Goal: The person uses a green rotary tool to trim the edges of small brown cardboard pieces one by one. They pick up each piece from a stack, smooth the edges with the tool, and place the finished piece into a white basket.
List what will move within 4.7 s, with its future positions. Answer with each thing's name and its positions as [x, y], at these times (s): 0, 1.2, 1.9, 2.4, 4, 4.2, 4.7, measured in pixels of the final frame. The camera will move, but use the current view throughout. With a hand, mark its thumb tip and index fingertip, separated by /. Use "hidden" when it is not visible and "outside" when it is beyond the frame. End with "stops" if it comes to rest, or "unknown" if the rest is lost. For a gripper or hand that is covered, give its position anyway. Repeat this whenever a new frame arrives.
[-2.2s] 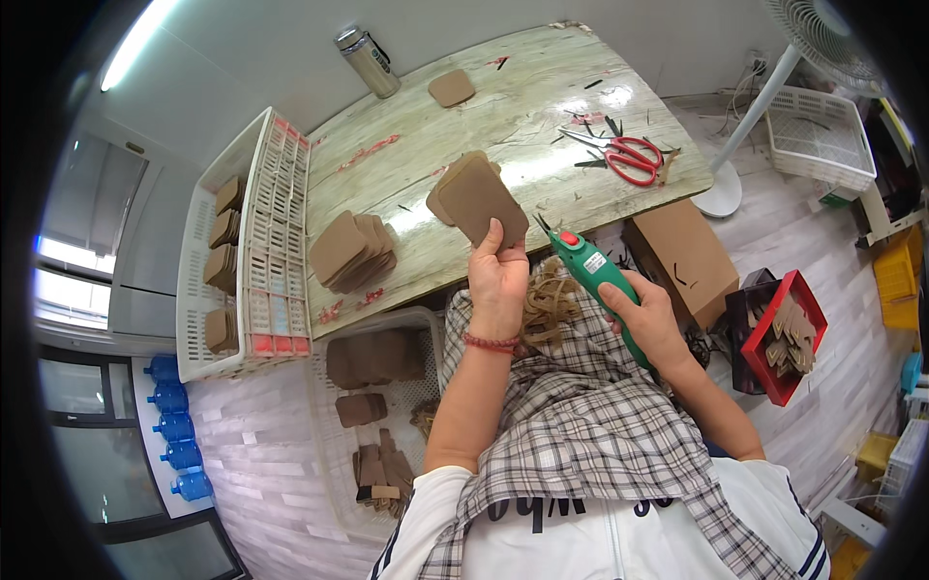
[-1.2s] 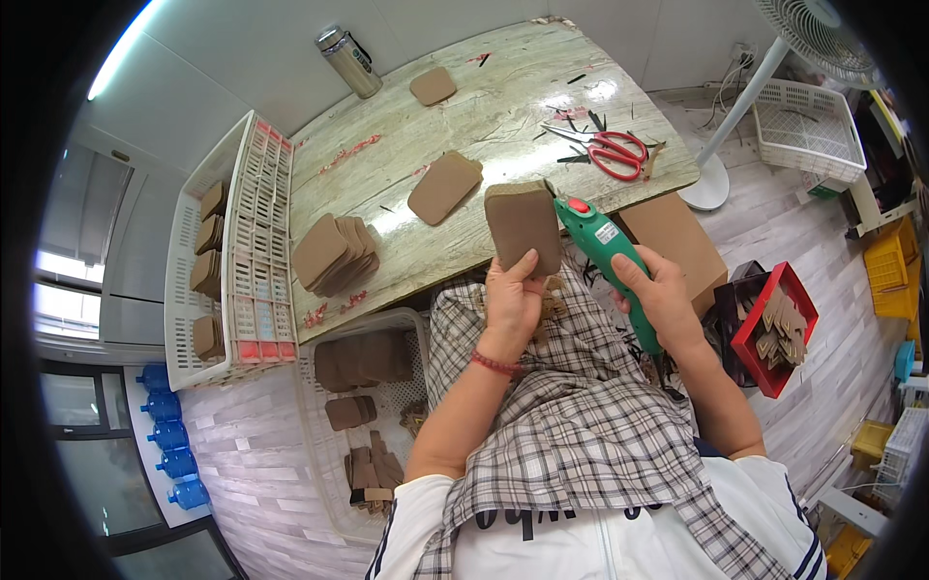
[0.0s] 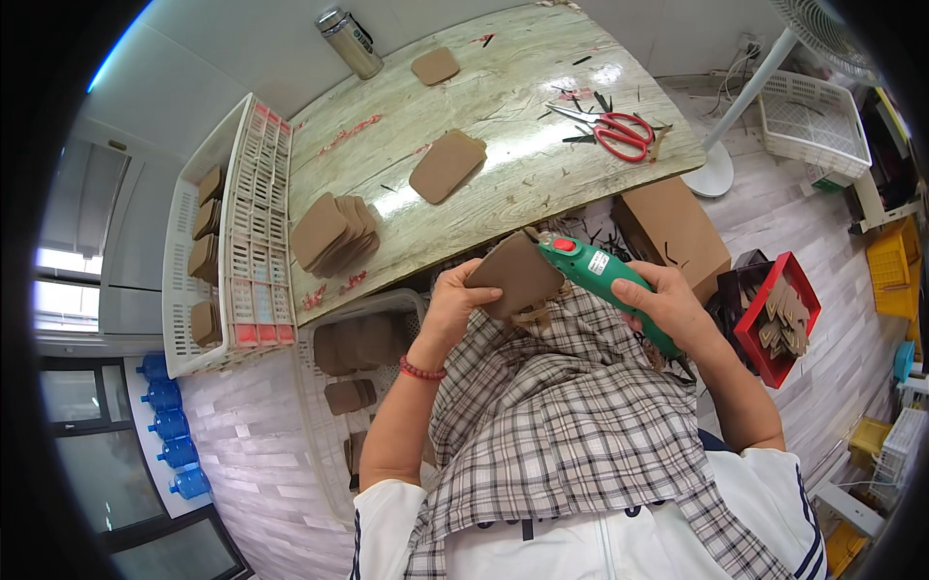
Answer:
green electric cutter: [598, 273] [605, 285] [604, 300] [591, 296] [590, 272] [589, 262] [581, 248]
brown cardboard piece: [514, 274] [494, 290] [501, 302] [518, 318] [316, 232] stops
brown cardboard piece: [446, 167] [446, 167] [446, 167] [446, 167] [450, 188] [440, 187] [463, 186]
left hand: [499, 293]/[502, 265] [478, 283]/[477, 269] [489, 285]/[491, 272] [511, 302]/[513, 289] [453, 206]/[428, 200] [450, 201]/[436, 195] [475, 200]/[458, 181]
right hand: [615, 285]/[609, 291] [623, 295]/[617, 301] [618, 308]/[618, 314] [604, 306]/[600, 307] [602, 287]/[601, 290] [600, 278]/[596, 276] [588, 263]/[587, 262]

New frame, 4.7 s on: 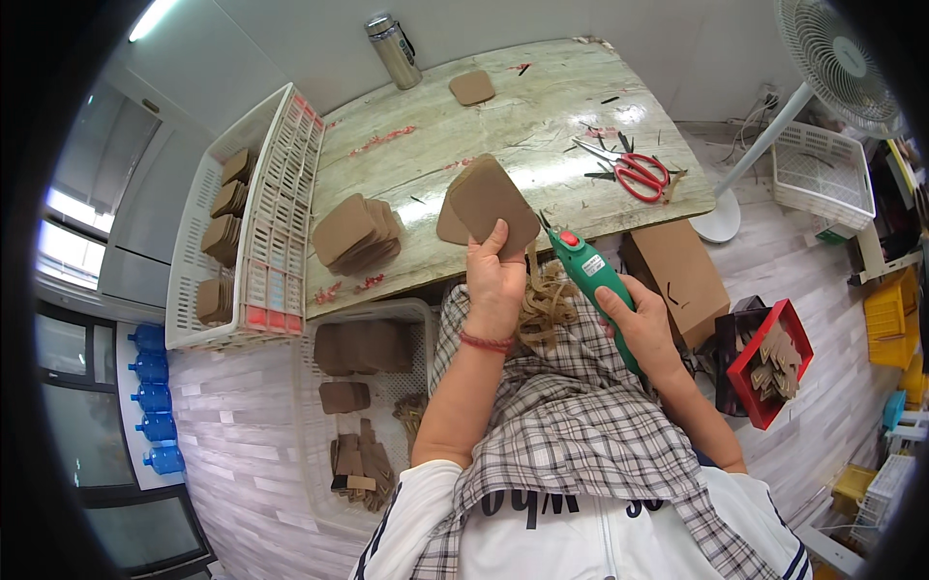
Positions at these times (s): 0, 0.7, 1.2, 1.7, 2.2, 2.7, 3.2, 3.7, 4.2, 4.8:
green electric cutter: [594, 275] [617, 266] [612, 302] [601, 301] [602, 314] [593, 324] [578, 319] [577, 293] [592, 294] [592, 295]
brown cardboard piece: [493, 206] [526, 239] [521, 276] [528, 303] [493, 304] [499, 316] [511, 326] [376, 240] [342, 225] [342, 225]
left hand: [500, 221]/[485, 201] [527, 258]/[521, 233] [511, 291]/[514, 264] [514, 313]/[520, 286] [482, 293]/[474, 279] [489, 298]/[486, 283] [504, 310]/[503, 293] [355, 235]/[350, 217] [438, 228]/[423, 211] [465, 229]/[445, 230]
right hand: [600, 290]/[597, 290] [628, 279]/[622, 284] [620, 318]/[619, 309] [612, 313]/[607, 315] [612, 326]/[607, 326] [602, 339]/[599, 330] [586, 333]/[584, 325] [586, 305]/[583, 307] [605, 308]/[601, 307] [605, 306]/[604, 309]

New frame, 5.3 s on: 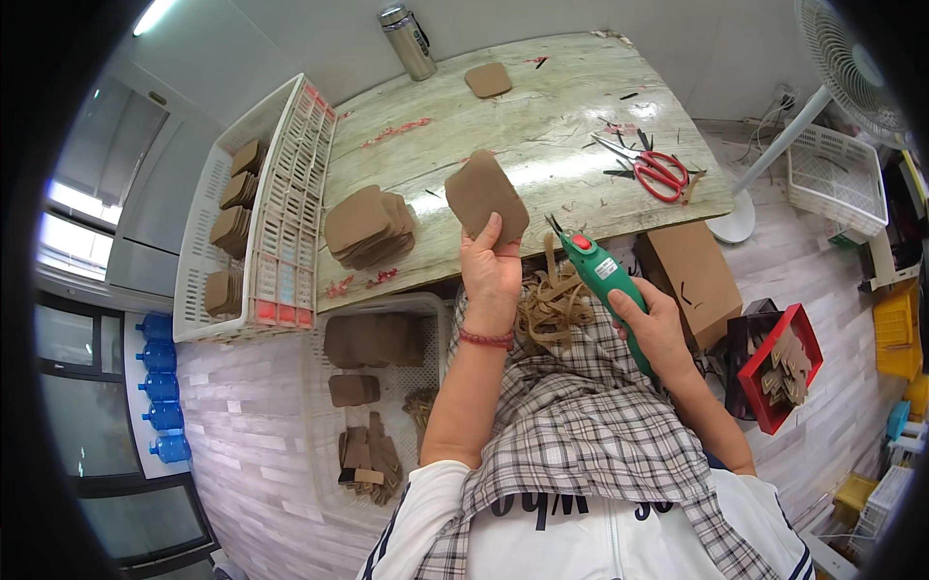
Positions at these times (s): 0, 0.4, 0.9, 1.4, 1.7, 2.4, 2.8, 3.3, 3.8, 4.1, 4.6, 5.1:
green electric cutter: [605, 278] [607, 275] [629, 262] [632, 288] [631, 289] [625, 283] [627, 285] [640, 311] [631, 319] [631, 313] [630, 320] [623, 329]
brown cardboard piece: [486, 199] [513, 205] [546, 229] [532, 247] [530, 244] [537, 243] [542, 247] [533, 264] [542, 286] [548, 296] [539, 307] [530, 318]
left hand: [492, 215]/[480, 199] [515, 221]/[509, 206] [547, 250]/[539, 229] [522, 266]/[520, 243] [527, 264]/[521, 239] [539, 265]/[530, 240] [541, 270]/[534, 244] [516, 277]/[521, 256] [530, 299]/[536, 273] [533, 307]/[541, 282] [520, 313]/[530, 302] [510, 325]/[522, 310]
right hand: [612, 295]/[608, 290] [612, 293]/[608, 287] [637, 278]/[629, 282] [646, 301]/[633, 305] [645, 302]/[633, 307] [635, 299]/[624, 304] [639, 297]/[628, 302] [650, 327]/[642, 319] [641, 337]/[636, 325] [641, 329]/[635, 328] [643, 333]/[635, 334] [637, 342]/[629, 337]

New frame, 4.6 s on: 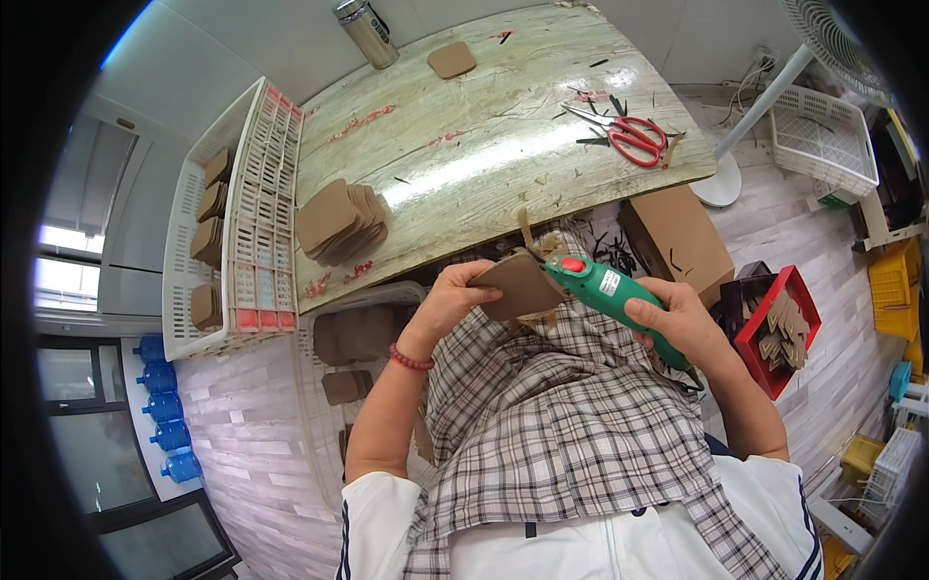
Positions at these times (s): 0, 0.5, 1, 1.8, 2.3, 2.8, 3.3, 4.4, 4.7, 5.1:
green electric cutter: [613, 293] [606, 303] [599, 311] [591, 310] [577, 301] [571, 245] [585, 243] [585, 245] [509, 170] [448, 167]
brown cardboard piece: [517, 286] [508, 299] [490, 315] [497, 303] [508, 319] [313, 221] [344, 217] hidden hidden hidden
stack of brown cardboard pieces: [341, 223] [341, 223] [341, 223] [341, 223] [341, 223] [341, 223] [355, 227] [378, 205] [394, 206] [389, 211]
left hand: [500, 294]/[508, 281] [489, 307]/[500, 291] [475, 314]/[488, 300] [488, 288]/[489, 275] [507, 305]/[510, 283] [298, 220]/[298, 213] [337, 225]/[337, 195] [387, 232]/[344, 170] [399, 230]/[352, 162] [390, 230]/[345, 159]
right hand: [628, 305]/[620, 307] [622, 316]/[614, 310] [614, 330]/[610, 313] [603, 328]/[600, 313] [590, 315]/[584, 305] [581, 258]/[580, 259] [595, 254]/[595, 260] [595, 251]/[594, 258] [504, 172]/[521, 184] [428, 168]/[453, 178]

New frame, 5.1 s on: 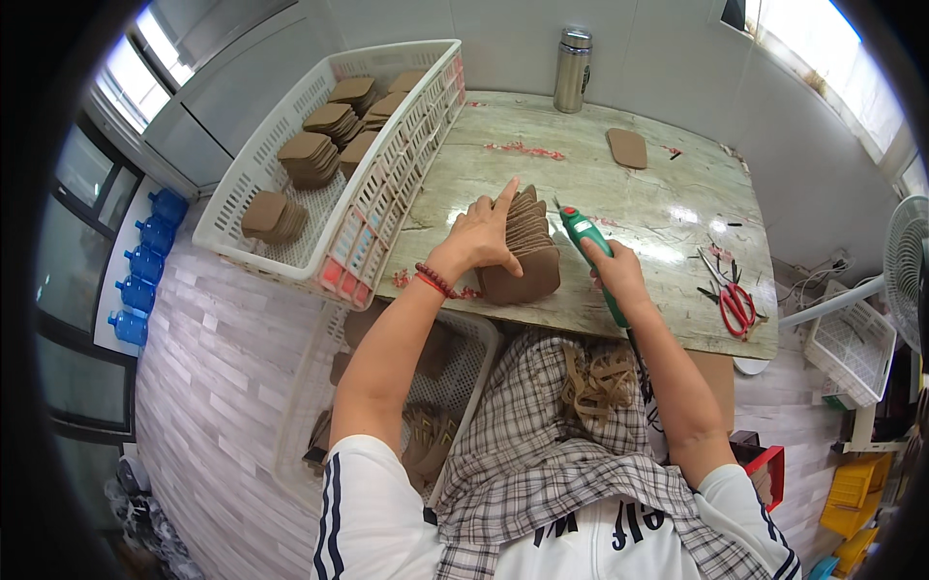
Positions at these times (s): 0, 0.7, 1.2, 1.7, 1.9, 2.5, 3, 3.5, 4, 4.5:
green electric cutter: [595, 249] [611, 240] [609, 255] [643, 259] [674, 277] [680, 293] stops
stack of brown cardboard pieces: [520, 252] [549, 256] [551, 262] [528, 252] [407, 335] [447, 378] [457, 369] [464, 359] stops
left hand: [517, 273]/[512, 180] [535, 280]/[550, 192] [531, 285]/[546, 196] [512, 273]/[495, 188] [398, 353]/[360, 281] [442, 380]/[424, 365] [454, 373]/[440, 352] [463, 366]/[430, 346] [461, 368]/[448, 348] [461, 368]/[451, 351]
right hand: [582, 241]/[589, 259] [603, 238]/[605, 251] [604, 253]/[606, 270] [644, 258]/[645, 274] [679, 276]/[677, 291] [691, 287]/[686, 303] stops

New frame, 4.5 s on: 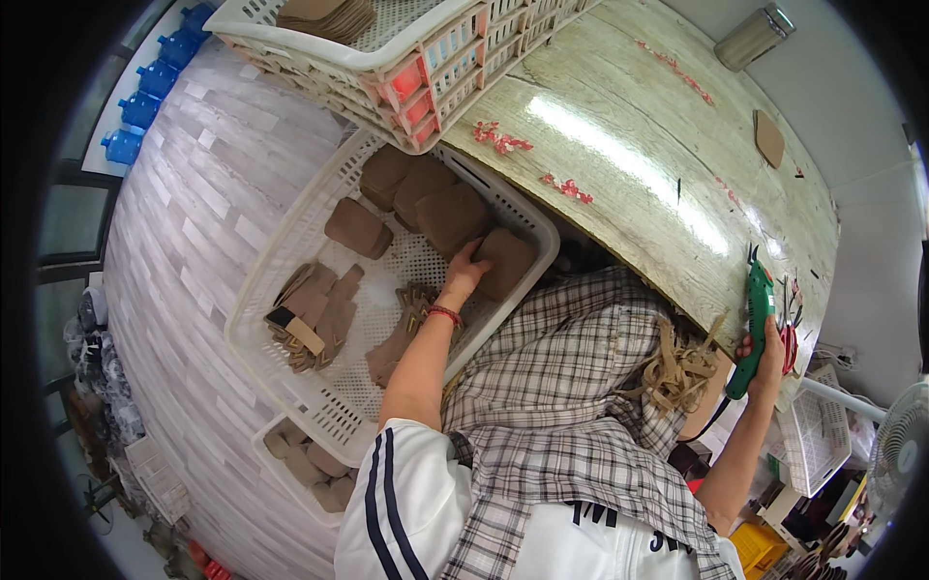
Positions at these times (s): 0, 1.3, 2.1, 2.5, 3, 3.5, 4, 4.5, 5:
green electric cutter: [759, 307] [758, 306] [760, 312] [760, 311] [757, 311] [759, 338] [742, 402] [723, 400] [725, 407]
stack of brown cardboard pieces: [451, 216] [455, 219] [461, 216] [456, 218] [418, 266] [691, 258] [758, 271] stops
left hand: [487, 263]/[480, 238] [443, 219]/[445, 228] [460, 213]/[461, 210] [453, 221]/[451, 219] [403, 269]/[405, 246] [692, 250]/[703, 229] [743, 246]/[784, 231] [726, 270]/[750, 239] [729, 265]/[746, 243]
right hand: [773, 317]/[757, 327] [772, 318]/[757, 325] [773, 323]/[758, 331] [771, 322]/[757, 327] [767, 319]/[752, 324] [763, 349]/[747, 351] [741, 415]/[732, 409] [719, 417]/[715, 407] [720, 424]/[718, 411]

